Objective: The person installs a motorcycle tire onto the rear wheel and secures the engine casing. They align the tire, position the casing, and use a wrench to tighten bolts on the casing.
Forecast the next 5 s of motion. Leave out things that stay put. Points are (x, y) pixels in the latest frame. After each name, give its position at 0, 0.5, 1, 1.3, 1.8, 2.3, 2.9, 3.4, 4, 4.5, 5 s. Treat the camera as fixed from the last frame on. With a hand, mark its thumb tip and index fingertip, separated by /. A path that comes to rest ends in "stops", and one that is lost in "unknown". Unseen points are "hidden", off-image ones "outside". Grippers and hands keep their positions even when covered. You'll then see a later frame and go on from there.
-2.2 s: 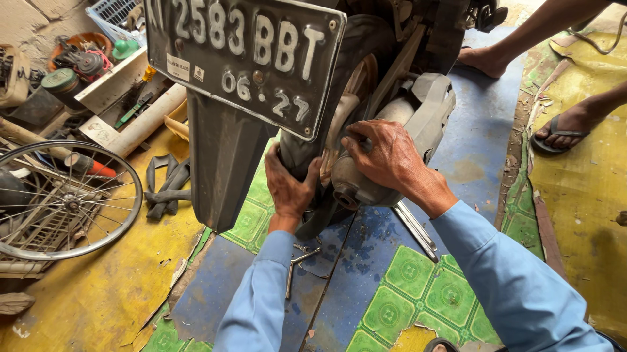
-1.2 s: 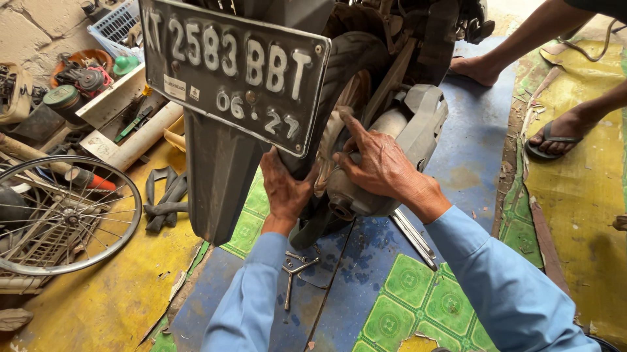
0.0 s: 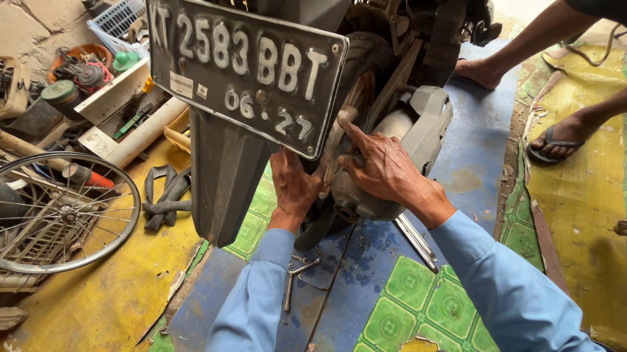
left hand: (328, 158)/(297, 133) (330, 162)/(295, 137) (325, 160)/(300, 139) (318, 184)/(287, 163) (325, 155)/(309, 130) (320, 176)/(301, 158) (327, 155)/(305, 129) (320, 179)/(289, 158) (322, 157)/(283, 147) (314, 176)/(280, 156) (326, 161)/(288, 139)

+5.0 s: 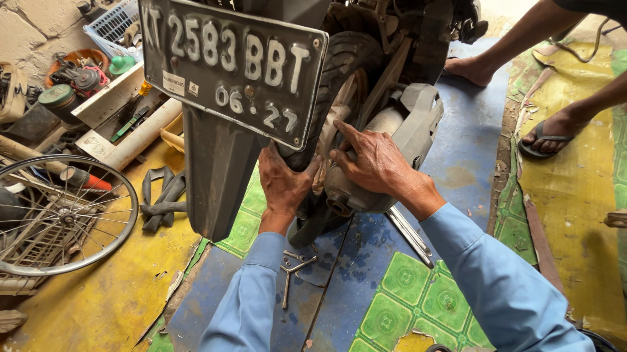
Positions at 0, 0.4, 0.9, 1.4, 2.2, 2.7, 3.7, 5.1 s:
left hand: (319, 159)/(281, 137) (317, 182)/(277, 170) (320, 156)/(281, 148) (325, 154)/(287, 151) (324, 146)/(297, 134) (324, 144)/(307, 131) (325, 144)/(307, 139) (314, 155)/(320, 141)

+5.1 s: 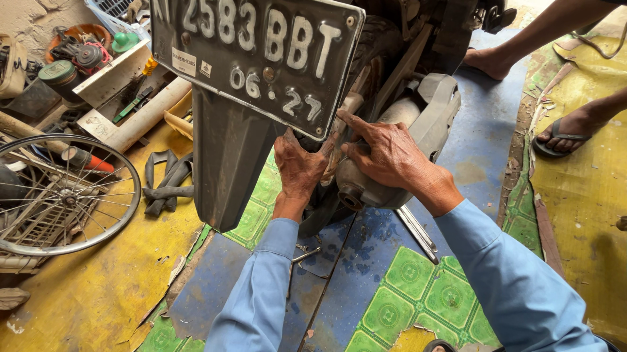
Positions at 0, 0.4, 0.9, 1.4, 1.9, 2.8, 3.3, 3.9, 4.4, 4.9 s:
left hand: (323, 144)/(330, 129) (337, 141)/(304, 130) (313, 137)/(318, 126) (342, 139)/(304, 137) (330, 139)/(307, 143) (332, 152)/(292, 136) (328, 172)/(285, 156) stops
right hand: (347, 149)/(340, 108) (346, 151)/(341, 113) (346, 150)/(340, 115) (347, 151)/(340, 118) (346, 151)/(340, 124) (345, 150)/(341, 129) (346, 149)/(344, 130) (346, 147)/(347, 116) (349, 147)/(352, 102) (348, 145)/(346, 101)

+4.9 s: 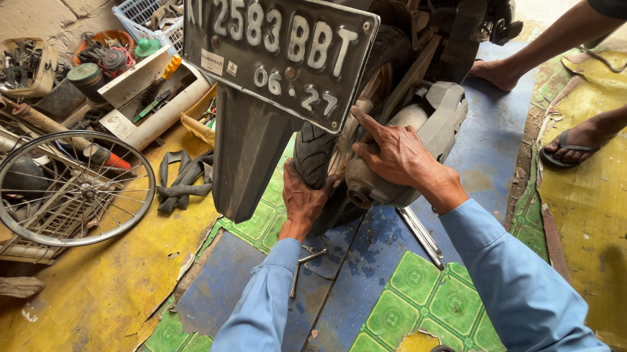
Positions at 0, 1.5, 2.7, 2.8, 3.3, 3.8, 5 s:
black motorcycle rear tire on wheel: (358, 108) (371, 107) stops
left hand: (335, 176)/(297, 160) (326, 139)/(323, 151) (314, 138)/(314, 142) (312, 133)/(314, 132) (305, 134)/(308, 141) (329, 135)/(320, 134) (347, 146)/(326, 139)
right hand: (357, 148)/(356, 106) (356, 151)/(354, 119) (355, 155)/(352, 122) (356, 154)/(352, 124) (356, 152)/(351, 126) (355, 152)/(355, 127) (360, 150)/(360, 121)

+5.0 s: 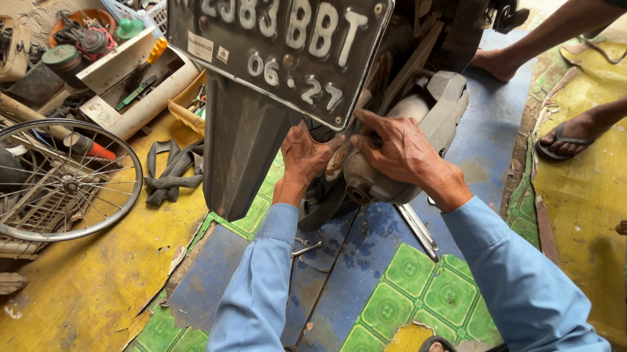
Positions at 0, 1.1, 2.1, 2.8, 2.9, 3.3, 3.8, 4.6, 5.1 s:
black motorcycle rear tire on wheel: (367, 96) (348, 111) (332, 109) (349, 88) (351, 91) (328, 188) (362, 158) (356, 183) (333, 187)
left hand: (343, 138)/(322, 130) (333, 147)/(311, 132) (330, 129)/(287, 97) (337, 122)/(300, 89) (333, 131)/(298, 98) (335, 155)/(305, 122) (360, 155)/(331, 117) (361, 158)/(331, 115) (336, 146)/(301, 104)
right hand: (358, 142)/(358, 112) (340, 210)/(334, 199) (335, 220)/(321, 212) (352, 199)/(350, 186) (363, 191)/(361, 177) (360, 220)/(360, 202) (348, 171)/(355, 155) (408, 170)/(404, 171) (469, 95)/(473, 94)

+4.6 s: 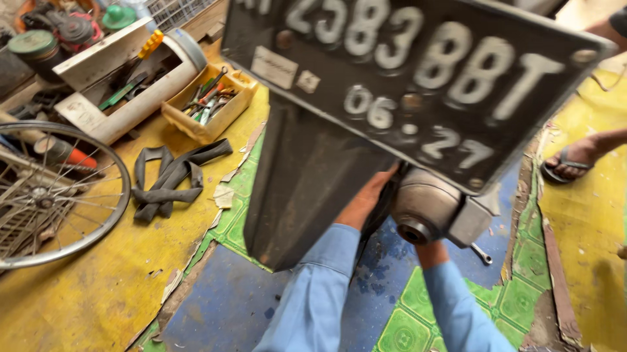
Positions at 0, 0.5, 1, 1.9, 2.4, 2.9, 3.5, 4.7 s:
black motorcycle rear tire on wheel: (382, 205) (358, 209) (378, 104) (377, 103) (379, 107) (364, 107) (372, 107) (372, 105)
exhaust muffler with gray cover: (446, 205) (446, 205) (445, 168) (437, 169) (460, 169) (449, 172) (445, 171) (431, 171)
left hand: (386, 178)/(359, 132) (361, 164)/(329, 118) (361, 149)/(318, 97) (365, 138)/(317, 91) (357, 144)/(315, 100) (349, 151)/(312, 122) (360, 170)/(308, 141) (357, 156)/(308, 130)
right hand: (423, 188)/(418, 188) (497, 118)/(498, 117) (467, 109)/(468, 102) (478, 110)/(474, 106) (452, 124)/(449, 116) (429, 134)/(425, 138) stops

